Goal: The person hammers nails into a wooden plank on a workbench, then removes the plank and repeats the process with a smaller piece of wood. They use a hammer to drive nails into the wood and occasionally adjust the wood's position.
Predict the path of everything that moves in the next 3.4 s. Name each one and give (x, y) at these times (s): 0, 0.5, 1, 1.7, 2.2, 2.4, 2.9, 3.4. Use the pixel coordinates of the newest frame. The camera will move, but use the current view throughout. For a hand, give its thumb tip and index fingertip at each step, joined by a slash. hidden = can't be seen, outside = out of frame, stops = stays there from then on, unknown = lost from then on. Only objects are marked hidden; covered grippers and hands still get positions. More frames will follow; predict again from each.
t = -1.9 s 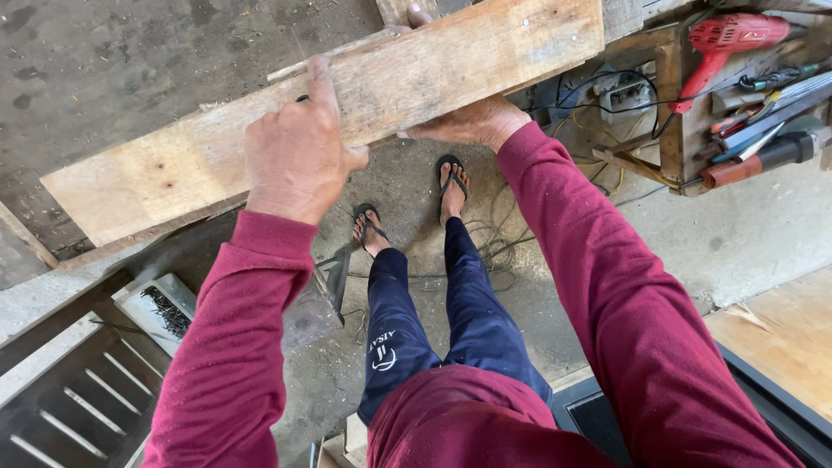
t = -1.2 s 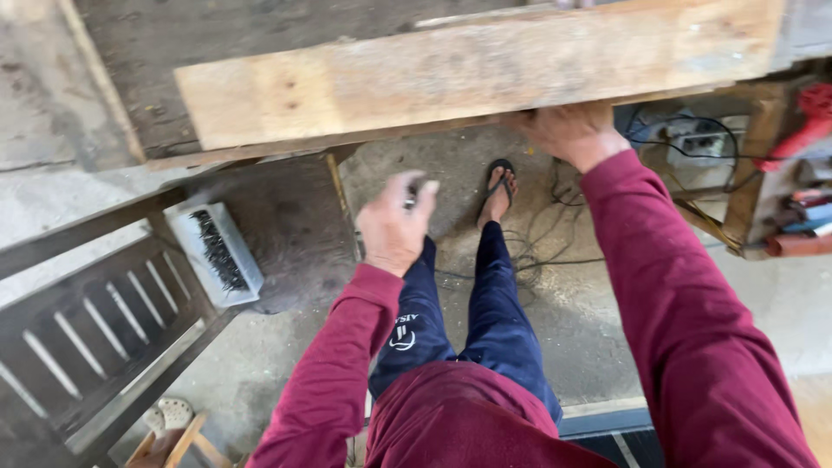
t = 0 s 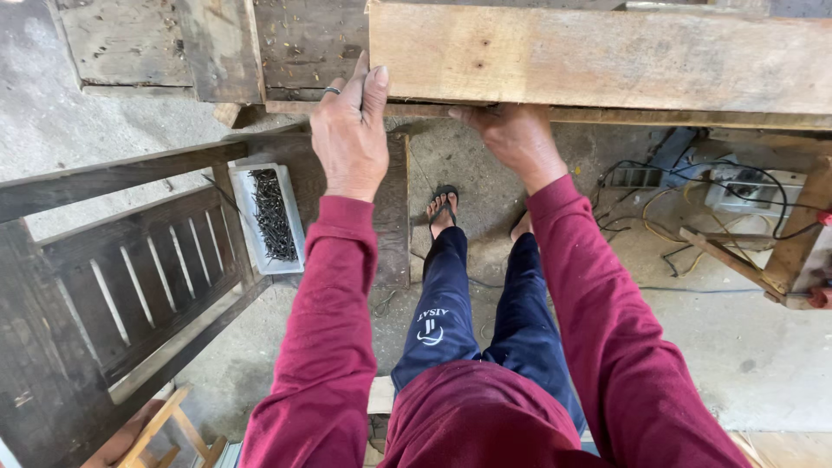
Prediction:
long light wooden plank: (611, 58) (608, 52) (631, 57) (656, 62) (672, 55) (661, 59) (684, 58) (720, 55)
left hand: (382, 71)/(365, 54) (371, 70)/(361, 60) (378, 65)/(361, 47) (536, 3)/outside outside outside outside outside
right hand: (456, 112)/(473, 90) (471, 115)/(466, 85) (476, 120)/(498, 77) (464, 103)/(480, 66) (667, 139)/(754, 93) (641, 126)/(709, 62) (637, 125)/(688, 55) (538, 203)/(578, 143)

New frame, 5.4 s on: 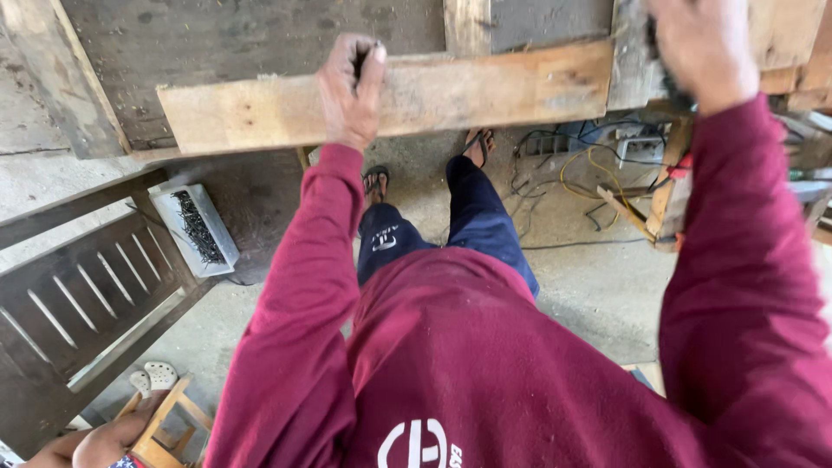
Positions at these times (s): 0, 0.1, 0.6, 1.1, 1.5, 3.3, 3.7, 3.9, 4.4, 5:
long light wooden plank: (393, 96) (396, 96) (363, 99) (361, 95) (358, 85) (356, 94) (356, 86) (373, 94) (368, 106) (367, 96)
claw hammer with black grip: (666, 52) (626, 87) (460, 228) (460, 190) (440, 181) (611, 357) (471, 159) (473, 157) (456, 177) (430, 183)
left hand: (380, 49)/(379, 63) (382, 48)/(381, 60) (414, 93)/(416, 81) (420, 100)/(420, 89) (421, 102)/(426, 90) (358, 34)/(357, 16) (368, 29)/(371, 24) (377, 32)/(381, 32) (320, 93)/(332, 93) (359, 97)/(357, 85)
right hand: (664, 15)/(662, 24) (619, 109)/(619, 104) (423, 281)/(432, 270) (432, 247)/(443, 237) (425, 243)/(436, 239) (500, 323)/(494, 266) (454, 217)/(457, 224) (452, 209)/(458, 210) (443, 223)/(447, 230) (421, 231)/(428, 238)

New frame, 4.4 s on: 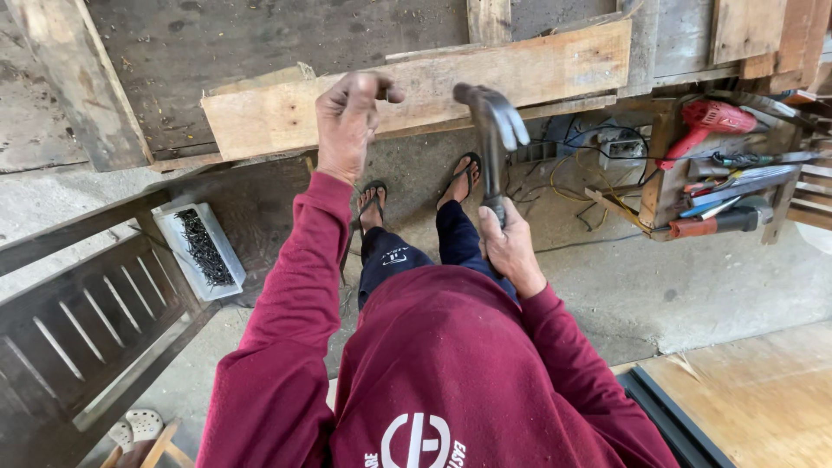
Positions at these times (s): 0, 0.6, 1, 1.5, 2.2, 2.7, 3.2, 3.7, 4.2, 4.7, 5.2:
long light wooden plank: (422, 91) (409, 88) (405, 90) (378, 92) (381, 85) (389, 91) (373, 99) (353, 90) (347, 89) (357, 86) (367, 92)
claw hammer with black grip: (491, 162) (470, 169) (450, 154) (449, 143) (413, 37) (443, 101) (465, 167) (484, 124) (502, 178) (448, 152) (367, 130)
left hand: (379, 79)/(386, 81) (401, 89)/(398, 79) (404, 94)/(403, 83) (317, 41)/(320, 42) (371, 130)/(352, 93) (372, 133)/(349, 88) (297, 57)/(297, 57) (284, 51)/(281, 44) (264, 41)/(266, 34) (273, 38)/(278, 29) (192, 152)/(180, 148)
right hand: (482, 207)/(484, 215) (464, 215)/(468, 223) (453, 207)/(470, 215) (455, 194)/(467, 204) (433, 54)/(448, 96) (446, 154)/(453, 168) (453, 232)/(455, 233) (445, 200)/(441, 200) (506, 216)/(458, 186) (432, 197)/(432, 198) (377, 183)/(400, 184)

